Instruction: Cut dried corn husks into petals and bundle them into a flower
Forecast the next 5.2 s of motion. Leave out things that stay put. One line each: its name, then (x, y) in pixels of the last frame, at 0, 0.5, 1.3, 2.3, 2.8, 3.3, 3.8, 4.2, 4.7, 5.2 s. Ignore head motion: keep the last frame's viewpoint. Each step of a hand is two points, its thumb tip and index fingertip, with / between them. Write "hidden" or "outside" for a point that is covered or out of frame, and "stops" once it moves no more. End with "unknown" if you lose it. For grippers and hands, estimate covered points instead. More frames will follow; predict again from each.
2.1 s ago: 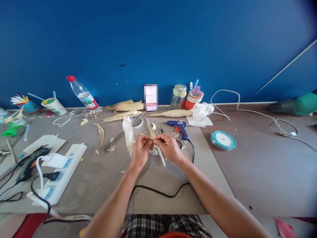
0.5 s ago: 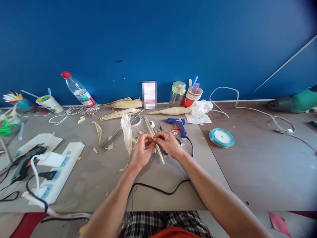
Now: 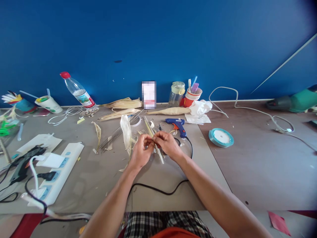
right hand: (153, 138)/(154, 141) (153, 140)/(151, 139) (154, 136)/(154, 140) (154, 139)/(154, 141) (153, 139)/(154, 140) (153, 139)/(152, 139) (153, 137)/(153, 139) (159, 131)/(161, 136) (152, 139)/(148, 139) (152, 137)/(154, 142)

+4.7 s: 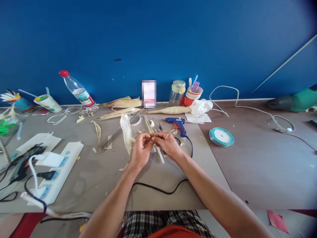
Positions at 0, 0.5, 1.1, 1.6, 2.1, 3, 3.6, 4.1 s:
left hand: (154, 140)/(149, 138) (152, 141)/(148, 138) (152, 139)/(147, 137) (154, 141)/(149, 139) (153, 142)/(150, 138) (152, 138)/(150, 138) (154, 142)/(152, 141) (151, 139)/(151, 145)
right hand: (152, 139)/(149, 138) (153, 136)/(154, 141) (153, 136)/(151, 140) (153, 138)/(149, 138) (153, 137)/(153, 140) (155, 133)/(160, 139) (154, 134)/(159, 140) (153, 134)/(158, 141)

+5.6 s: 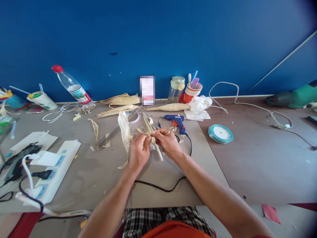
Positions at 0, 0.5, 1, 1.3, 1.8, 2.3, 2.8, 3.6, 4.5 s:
small corn husk petal bundle: (151, 135) (152, 134) (152, 134) (151, 134) (151, 135) (152, 135) (157, 128) (157, 128) (162, 121)
wide whitish corn husk: (124, 129) (124, 129) (124, 129) (124, 129) (124, 129) (124, 129) (124, 129) (124, 129) (124, 122)
left hand: (150, 138)/(150, 144) (147, 137)/(148, 146) (151, 138)/(150, 141) (147, 136)/(148, 143) (144, 134)/(146, 143) (151, 137)/(149, 136) (149, 136)/(148, 137) (144, 135)/(145, 134) (133, 133)/(135, 127)
right hand: (152, 131)/(155, 138) (153, 130)/(158, 137) (153, 130)/(157, 138) (152, 131)/(157, 138) (152, 132)/(155, 140) (152, 131)/(157, 138) (159, 125)/(157, 133) (156, 129)/(156, 131) (164, 124)/(164, 126)

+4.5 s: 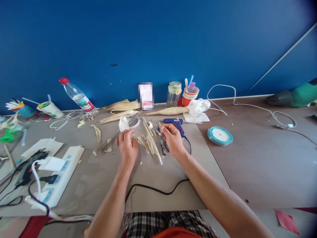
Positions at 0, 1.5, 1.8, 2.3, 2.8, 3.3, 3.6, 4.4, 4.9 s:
wide whitish corn husk: (124, 128) (146, 134) (136, 130) (135, 132) (136, 133) stops
left hand: (133, 138)/(135, 132) (145, 141)/(145, 133) (136, 137)/(136, 132) (137, 139)/(137, 134) (151, 147)/(154, 143) (149, 144)/(150, 143) (141, 139)/(144, 137) (139, 143)/(146, 141) (139, 143)/(145, 142)

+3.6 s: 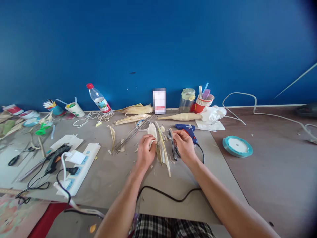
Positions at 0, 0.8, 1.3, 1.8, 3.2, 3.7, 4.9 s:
bunch of thin metal wires: (129, 136) (129, 136) (129, 136) (129, 136) (139, 125) (139, 126) (137, 140)
left hand: (154, 141)/(156, 140) (151, 146)/(157, 144) (150, 146)/(156, 145) (151, 146)/(157, 146) (137, 129)/(136, 127) (138, 128)/(136, 126) (140, 125)/(140, 124)

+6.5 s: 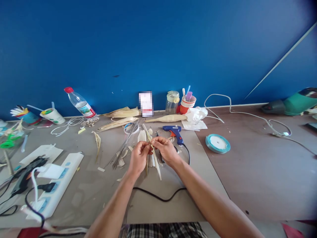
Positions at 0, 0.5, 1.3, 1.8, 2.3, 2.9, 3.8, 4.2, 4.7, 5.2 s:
left hand: (151, 145)/(150, 148) (153, 148)/(150, 147) (149, 147)/(147, 145) (148, 146)/(144, 148) (147, 146)/(144, 147) (148, 147)/(145, 147) (148, 147)/(146, 148) (150, 150)/(151, 148) (153, 150)/(152, 148) (154, 150)/(153, 148)

